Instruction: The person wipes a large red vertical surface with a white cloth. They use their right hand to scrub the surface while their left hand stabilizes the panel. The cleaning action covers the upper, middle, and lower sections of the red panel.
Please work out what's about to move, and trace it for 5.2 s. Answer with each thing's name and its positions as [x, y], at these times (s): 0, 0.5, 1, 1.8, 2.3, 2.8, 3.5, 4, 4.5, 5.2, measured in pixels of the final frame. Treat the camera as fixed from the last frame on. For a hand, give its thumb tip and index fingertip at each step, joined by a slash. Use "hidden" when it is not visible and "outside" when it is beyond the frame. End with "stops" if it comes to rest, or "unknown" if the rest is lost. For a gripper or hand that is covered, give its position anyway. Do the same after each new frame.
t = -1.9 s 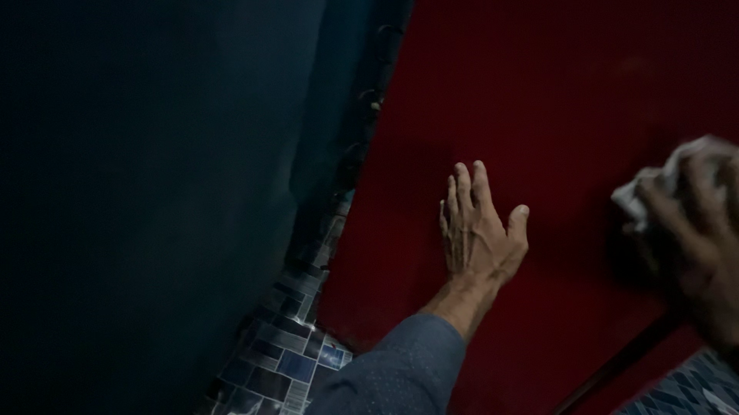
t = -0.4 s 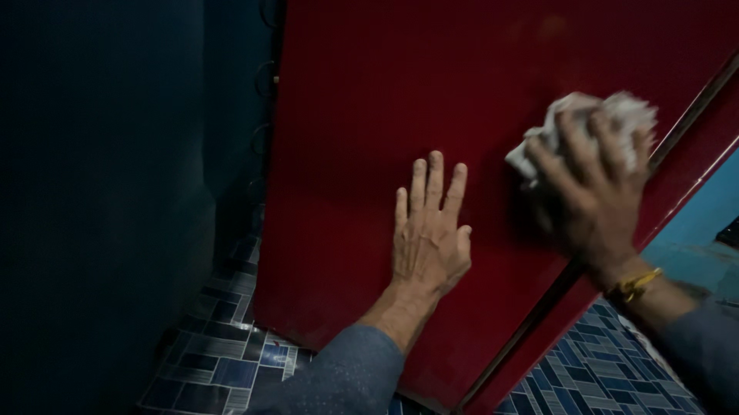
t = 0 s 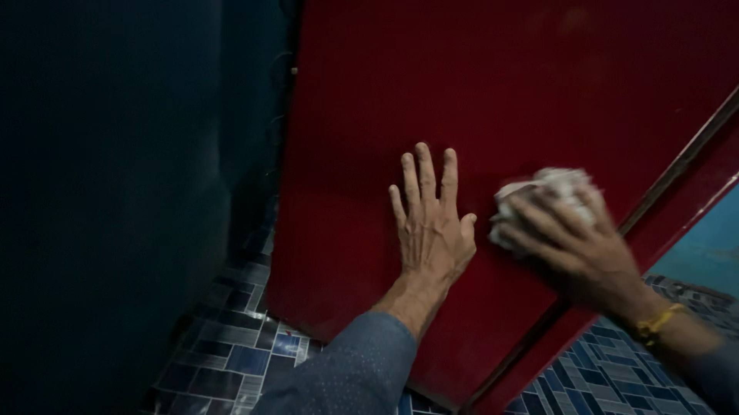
white cloth: [545, 207] [622, 90] [492, 218] [501, 145] [482, 236] [489, 123] [480, 160] [449, 163] [444, 151] [352, 144]
left hand: [474, 217]/[449, 152] [460, 213]/[424, 156] [452, 200]/[415, 146] [439, 195]/[398, 145] [437, 192]/[397, 142] [477, 203]/[448, 144] [469, 216]/[447, 154] [479, 256]/[454, 179] [485, 209]/[438, 149] [402, 189]/[377, 171]
right hand: [526, 256]/[505, 226] [556, 150]/[574, 105] [472, 276]/[447, 250] [466, 196]/[459, 161] [474, 281]/[450, 268] [449, 172]/[461, 125] [449, 210]/[487, 145] [425, 215]/[442, 166] [435, 245]/[422, 205] [384, 258]/[364, 242]

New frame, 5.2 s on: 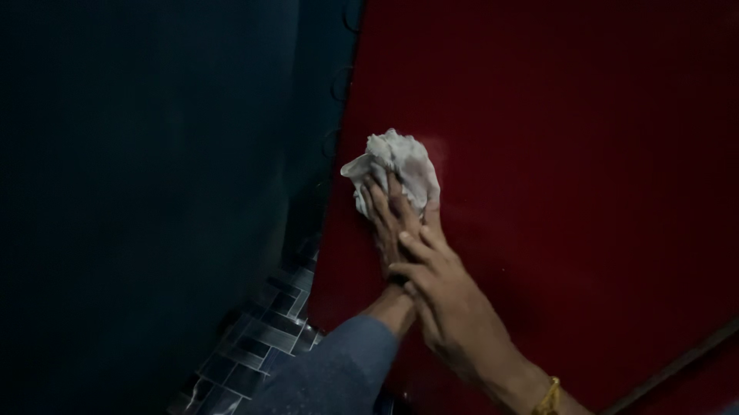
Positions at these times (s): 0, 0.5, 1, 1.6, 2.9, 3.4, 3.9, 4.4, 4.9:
white cloth: [394, 173] [488, 109] [458, 134] [451, 159] [376, 162] [441, 141] [394, 181] [398, 162] [376, 229]
left hand: [438, 220]/[417, 200] [526, 160]/[485, 104] [506, 192]/[459, 133] [485, 213]/[443, 153] [423, 195]/[375, 155] [480, 195]/[436, 138] [451, 209]/[393, 173] [443, 193]/[397, 161] [415, 205]/[376, 220]
right hand: [407, 287]/[391, 269] [424, 258]/[417, 256] [500, 207]/[496, 205] [473, 271]/[472, 257] [524, 195]/[536, 145] stops

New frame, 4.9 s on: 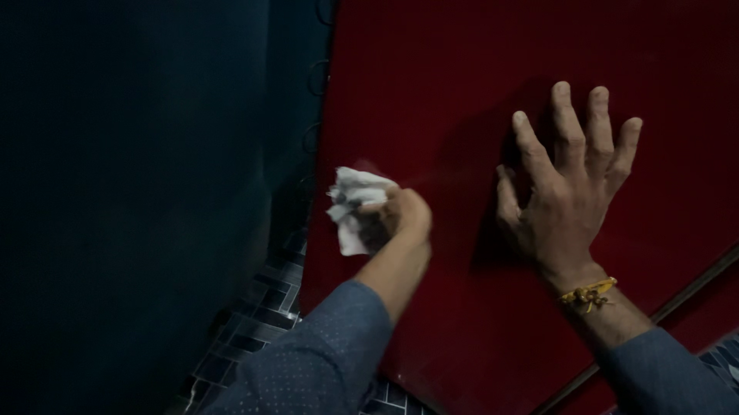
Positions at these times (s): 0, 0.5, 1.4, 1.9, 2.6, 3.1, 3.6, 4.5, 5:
white cloth: [361, 207] [387, 134] [395, 110] [364, 239] [377, 169] [365, 230] [390, 145] [386, 158] [366, 200]
left hand: [400, 183]/[361, 199] [430, 154]/[377, 133] [443, 134]/[386, 105] [392, 210]/[365, 230] [420, 165]/[369, 168] [394, 197]/[371, 225] [429, 140]/[378, 146] [431, 163]/[382, 143] [392, 186]/[354, 188]
right hand: [505, 168]/[515, 122] [505, 167]/[514, 121] [516, 169]/[526, 126] [519, 172]/[527, 128] [508, 168]/[513, 125] [517, 169]/[515, 126] [511, 168]/[514, 122] [510, 170]/[514, 126] [516, 170]/[515, 127]

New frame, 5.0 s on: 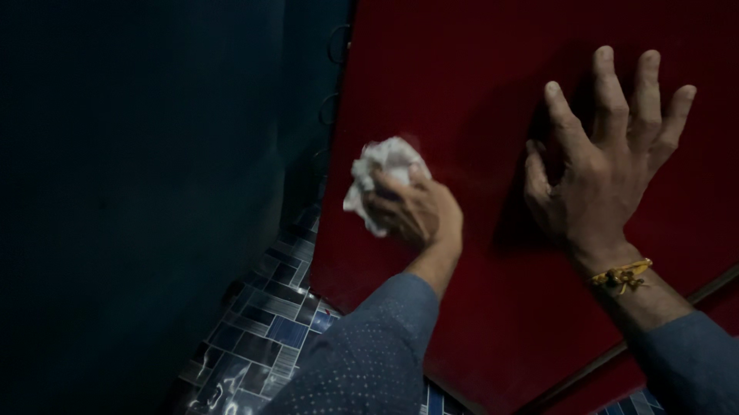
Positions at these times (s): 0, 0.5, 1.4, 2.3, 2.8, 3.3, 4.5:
white cloth: [386, 182] [395, 186] [393, 220] [408, 201] [426, 229] [413, 192] [399, 195]
left hand: [414, 168]/[372, 170] [422, 167]/[381, 180] [417, 191]/[379, 205] [435, 181]/[389, 189] [452, 206]/[412, 226] [444, 171]/[393, 180] [422, 155]/[415, 187]

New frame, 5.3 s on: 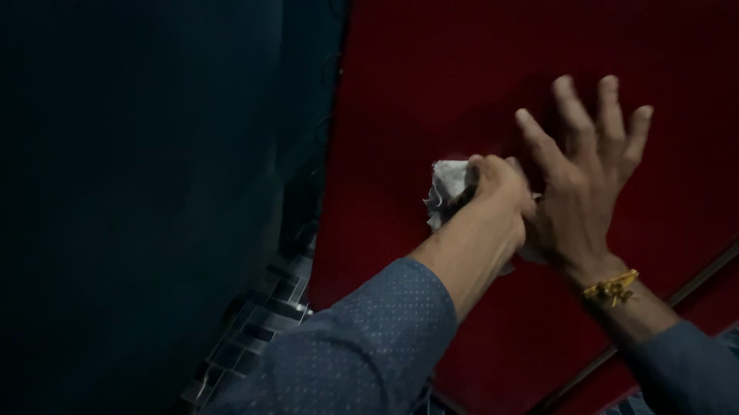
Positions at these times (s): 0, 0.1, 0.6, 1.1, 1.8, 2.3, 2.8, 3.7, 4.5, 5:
white cloth: [457, 196] [472, 185] [616, 157] outside [732, 208] outside [713, 171] [693, 196] outside [701, 163]
left hand: [470, 148]/[494, 180] [483, 132]/[514, 166] [548, 91]/[580, 142] [600, 159]/[585, 142] [627, 219]/[626, 120] [615, 234]/[622, 137] [600, 205]/[627, 124] [589, 191]/[655, 95] [562, 191]/[659, 95] [594, 186]/[642, 117]
right hand: [496, 169]/[518, 119] [482, 182]/[520, 119] [541, 201]/[556, 160] [716, 139]/outside [652, 223]/[708, 169] outside [628, 185]/[666, 144] [599, 206]/[627, 162] outside [611, 179]/[655, 129]

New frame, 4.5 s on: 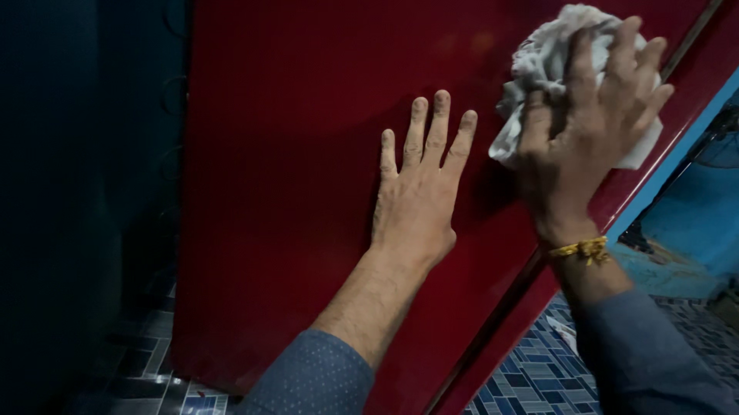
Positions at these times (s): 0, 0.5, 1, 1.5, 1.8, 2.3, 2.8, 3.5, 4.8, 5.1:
white cloth: [577, 86] [510, 170] [526, 160] [506, 182] [518, 186] [628, 24] [587, 96] [544, 86] outside outside
left hand: [414, 206]/[470, 114] [439, 198]/[462, 133] [429, 207]/[458, 117] [432, 205]/[450, 148] [434, 196]/[458, 126] [516, 81]/outside [527, 61]/outside outside outside outside
right hand: [542, 101]/[576, 41] [451, 190]/[473, 143] [469, 171]/[493, 122] [455, 202]/[466, 155] [469, 207]/[486, 156] [560, 52]/outside [524, 124]/[561, 56] [496, 110]/[522, 49] outside outside

